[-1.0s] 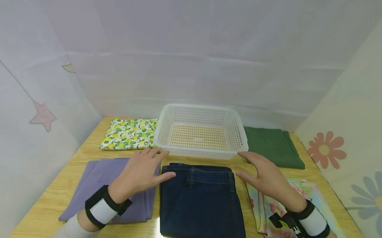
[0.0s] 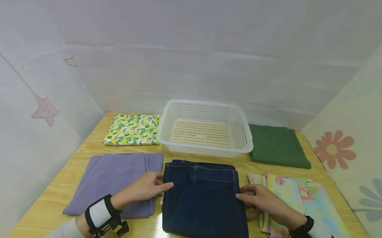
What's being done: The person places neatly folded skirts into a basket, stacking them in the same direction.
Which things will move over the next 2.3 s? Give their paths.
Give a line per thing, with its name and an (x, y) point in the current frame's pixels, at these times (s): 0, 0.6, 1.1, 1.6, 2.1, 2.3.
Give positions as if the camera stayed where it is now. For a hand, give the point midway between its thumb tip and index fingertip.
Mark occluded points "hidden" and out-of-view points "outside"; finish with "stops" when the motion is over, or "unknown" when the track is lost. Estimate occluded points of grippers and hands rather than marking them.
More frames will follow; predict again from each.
folded dark blue denim skirt: (205, 198) (204, 197) (205, 198) (208, 199) (216, 189) (217, 169)
left hand: (173, 185) (176, 196) (188, 195) (187, 198) (190, 181) (188, 162)
right hand: (243, 194) (234, 195) (234, 194) (239, 193) (253, 174) (258, 153)

